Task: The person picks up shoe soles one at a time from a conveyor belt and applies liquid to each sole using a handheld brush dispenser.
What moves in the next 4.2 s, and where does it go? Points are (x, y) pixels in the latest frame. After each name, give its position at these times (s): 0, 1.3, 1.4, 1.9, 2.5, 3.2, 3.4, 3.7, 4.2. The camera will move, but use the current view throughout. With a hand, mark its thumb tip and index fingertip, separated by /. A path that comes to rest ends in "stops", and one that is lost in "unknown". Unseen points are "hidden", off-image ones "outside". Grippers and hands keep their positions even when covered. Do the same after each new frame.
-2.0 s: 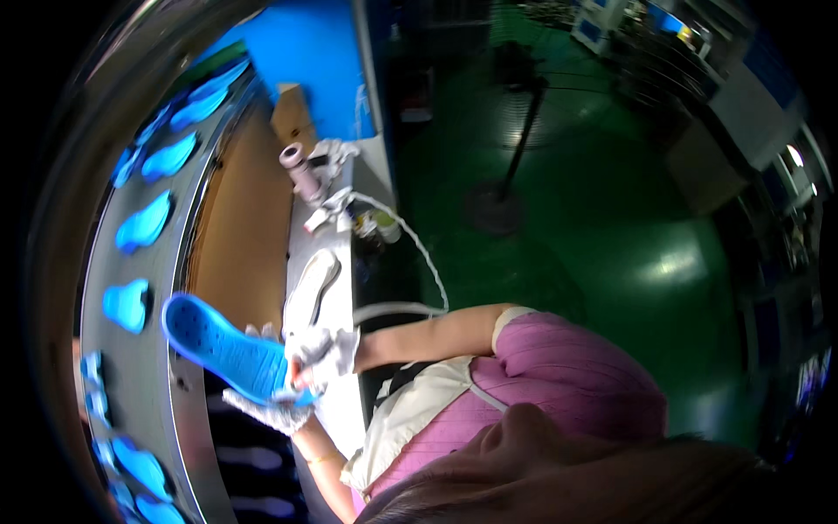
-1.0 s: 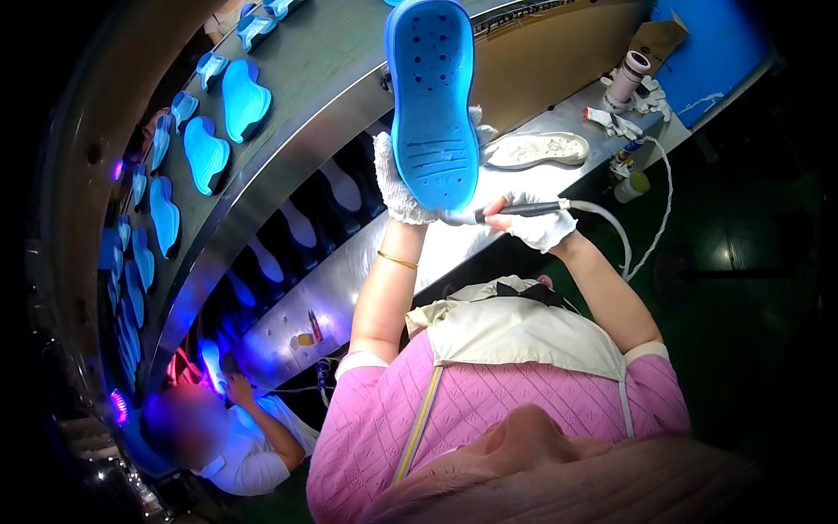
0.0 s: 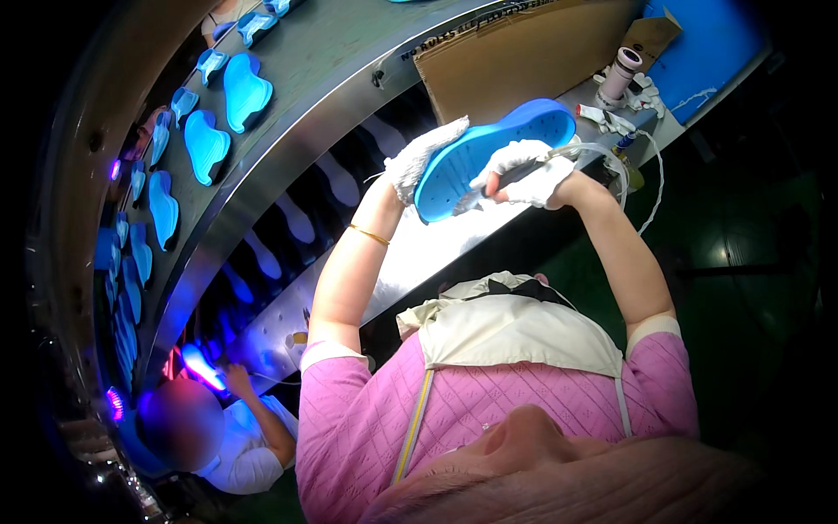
brush dispenser with hose: (508, 179) (520, 142) (526, 140) (530, 140) (539, 156) (511, 146) (535, 155) (530, 150) (500, 120)
blue shoe sole: (487, 151) (421, 107) (412, 93) outside stops
blue shoe sole: (206, 145) (206, 145) (206, 145) (206, 145) (206, 145) (268, 160) (370, 204) (393, 203) (476, 173)
left hand: (462, 118)/(480, 140) (363, 97)/(423, 89) (343, 81)/(412, 71) (414, 60)/(444, 50) (531, 124)/(551, 130) (430, 121)/(458, 127) (372, 137)/(408, 134) (375, 140)/(433, 132) (406, 140)/(461, 125)
right hand: (502, 196)/(498, 189) (507, 143)/(510, 136) (510, 143)/(514, 135) (493, 150)/(499, 139) (515, 162)/(521, 148) (493, 156)/(499, 139) (505, 161)/(511, 146) (502, 151)/(508, 140) (473, 123)/(482, 112)

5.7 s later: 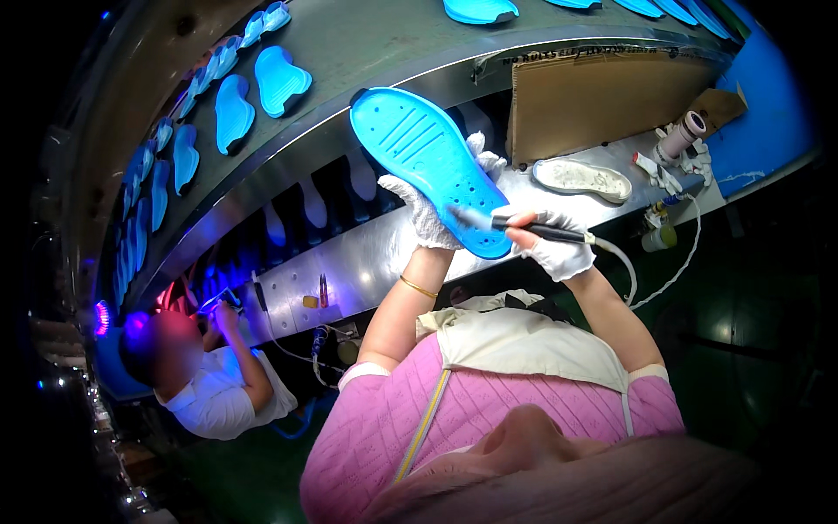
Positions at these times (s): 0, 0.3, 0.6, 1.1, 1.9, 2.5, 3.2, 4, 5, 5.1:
brush dispenser with hose: (530, 229) (510, 241) (493, 246) (507, 219) (499, 213) (549, 192) (547, 213) (522, 254) (535, 249) (517, 258)
blue shoe sole: (429, 168) (409, 162) (401, 162) (386, 155) (444, 177) (400, 144) (493, 215) (462, 188) (466, 149) (466, 147)
left hand: (374, 185)/(462, 133) (354, 189)/(439, 126) (349, 184)/(433, 122) (323, 188)/(421, 118) (453, 130)/(468, 138) (357, 141)/(416, 123) (446, 179)/(496, 176) (403, 162)/(471, 145) (403, 172)/(481, 134) (402, 168)/(480, 134)
right hand: (506, 242)/(506, 231) (494, 246)/(496, 235) (481, 249)/(482, 240) (496, 232)/(499, 226) (489, 235)/(484, 230) (531, 204)/(538, 196) (518, 211)/(528, 199) (502, 254)/(504, 246) (509, 250)/(512, 244) (502, 261)/(504, 252)

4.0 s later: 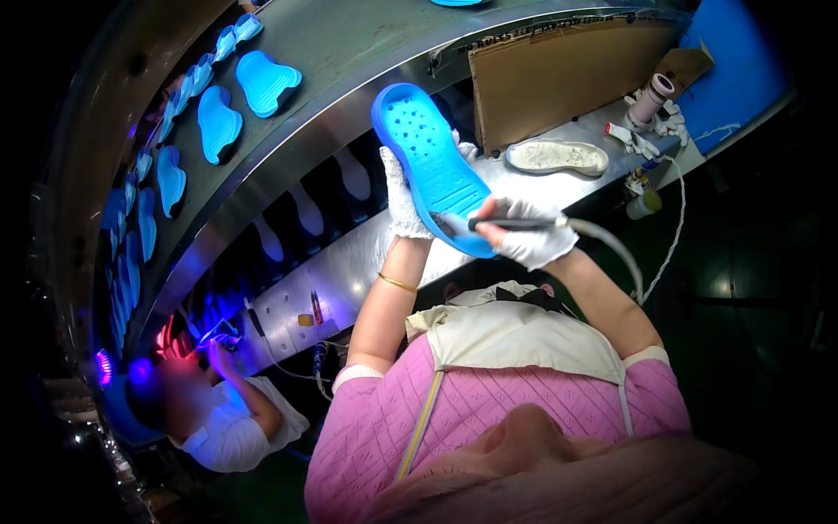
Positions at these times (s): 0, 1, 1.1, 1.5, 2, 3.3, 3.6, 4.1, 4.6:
brush dispenser with hose: (504, 224) (516, 216) (500, 229) (515, 239) (502, 213) (542, 156) (538, 162) (579, 129) (589, 177)
blue shoe sole: (435, 168) (430, 123) (430, 121) (424, 118) (482, 136) (470, 150) (452, 138) (397, 72) outside
left hand: (376, 154)/(440, 130) (375, 157)/(445, 114) (374, 154)/(445, 115) (364, 141)/(437, 110) (429, 116)/(469, 128) (427, 138)/(485, 138) (411, 145)/(457, 138) (331, 75)/(417, 50) (348, 57)/(316, 24)
right hand: (484, 227)/(485, 218) (490, 222)/(492, 214) (486, 234)/(486, 225) (493, 247)/(493, 240) (481, 229)/(481, 220) (528, 161)/(530, 152) (522, 172)/(521, 168) (564, 139)/(568, 128) (575, 179)/(581, 172)

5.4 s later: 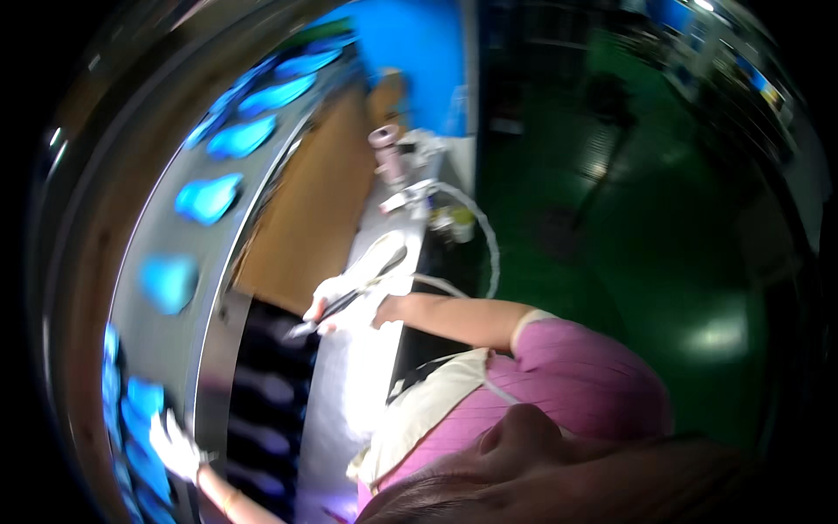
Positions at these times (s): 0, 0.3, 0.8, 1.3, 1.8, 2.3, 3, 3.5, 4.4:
brush dispenser with hose: (334, 308) (344, 283) (309, 325) (303, 336) (323, 369) (330, 347) (331, 360) (335, 361) (322, 339)
blue shoe sole: (144, 406) (182, 434) (314, 387) (317, 370) (310, 379) (303, 375) (245, 401) (245, 375) (286, 358)
left hand: (169, 425)/(157, 417) (140, 481)/(138, 459) (254, 392)/(276, 346) (262, 390)/(277, 343) (250, 386)/(278, 340) (275, 401)/(303, 359) (247, 447)/(233, 368) (237, 428)/(249, 345) (258, 338)/(279, 334)
right hand: (325, 336)/(319, 322) (329, 295)/(327, 285) (304, 335)/(304, 324) (293, 349)/(289, 339) (315, 377)/(312, 370) (326, 365)/(324, 360) (329, 379)/(325, 374) (335, 375)/(331, 371) (330, 361)/(323, 360)

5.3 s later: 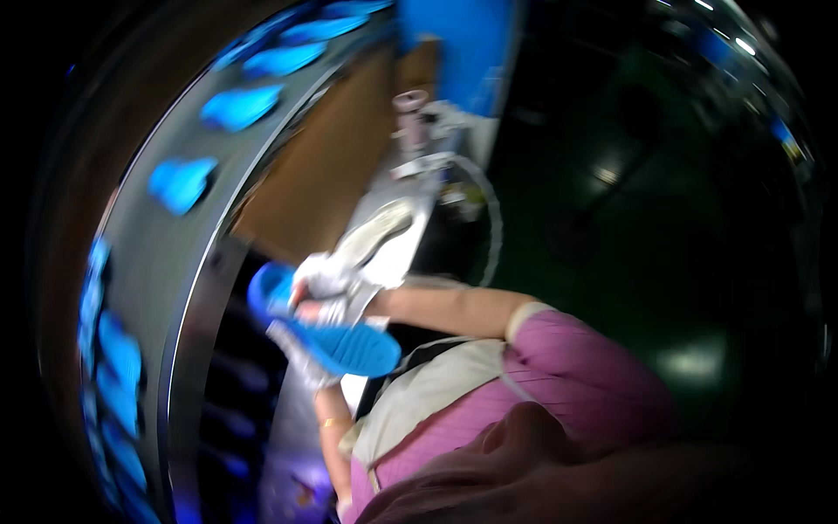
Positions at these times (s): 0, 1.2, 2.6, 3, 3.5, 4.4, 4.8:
brush dispenser with hose: (321, 304) (369, 303) (356, 308) (361, 322) (350, 310) (344, 242) (346, 281)
blue shoe sole: (325, 334) (283, 311) (241, 302) (248, 294) (308, 295) (311, 292) (290, 307)
left hand: (271, 327)/(296, 289) (235, 331)/(257, 283) (231, 346)/(256, 279) (219, 322)/(262, 273) (271, 288)/(297, 287) (271, 303)/(320, 277) (260, 324)/(294, 293)
right hand: (304, 308)/(301, 299) (343, 328)/(338, 327) (342, 326)/(335, 321) (350, 338)/(346, 332) (352, 333)/(344, 329) (332, 249)/(327, 240) (338, 297)/(333, 291)

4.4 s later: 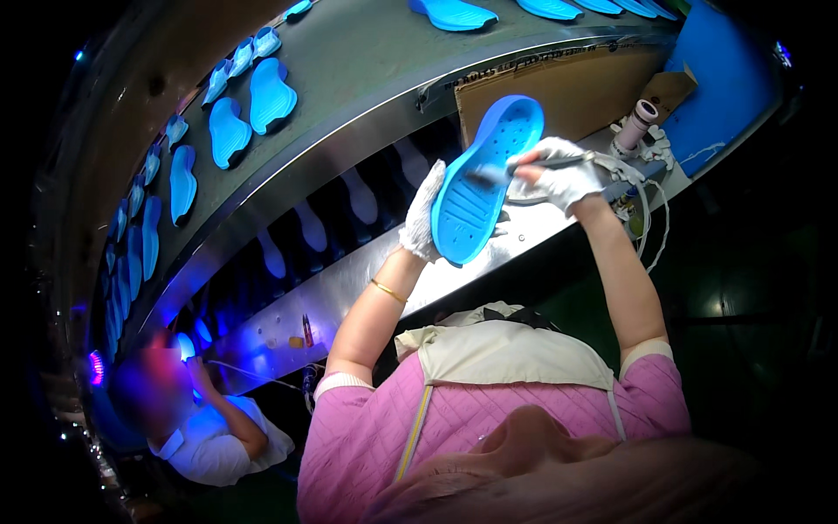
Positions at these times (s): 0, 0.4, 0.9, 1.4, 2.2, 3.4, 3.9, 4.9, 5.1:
brush dispenser with hose: (537, 166) (521, 196) (531, 172) (537, 186) (519, 193) (525, 200) (509, 187) (468, 240) (493, 237)
blue shoe sole: (482, 181) (452, 178) (417, 124) (502, 12) stops
blue shoe sole: (228, 131) (228, 131) (228, 131) (228, 131) (211, 152) (291, 143) (425, 233) (437, 232) (443, 240)
left hand: (435, 164)/(492, 177) (409, 172)/(456, 172) (358, 127)/(424, 115) (340, 95)/(322, 73) (252, 145)/(230, 146) (311, 147)/(324, 128) (375, 190)/(410, 179) (375, 200)/(428, 184) (388, 223)/(439, 208)
right hand: (523, 163)/(524, 154) (501, 204)/(504, 195) (511, 179)/(514, 174) (519, 189)/(524, 177) (504, 198)/(508, 185) (496, 205)/(501, 194) (471, 195)/(481, 185) (457, 239)/(458, 230) (473, 249)/(473, 242)

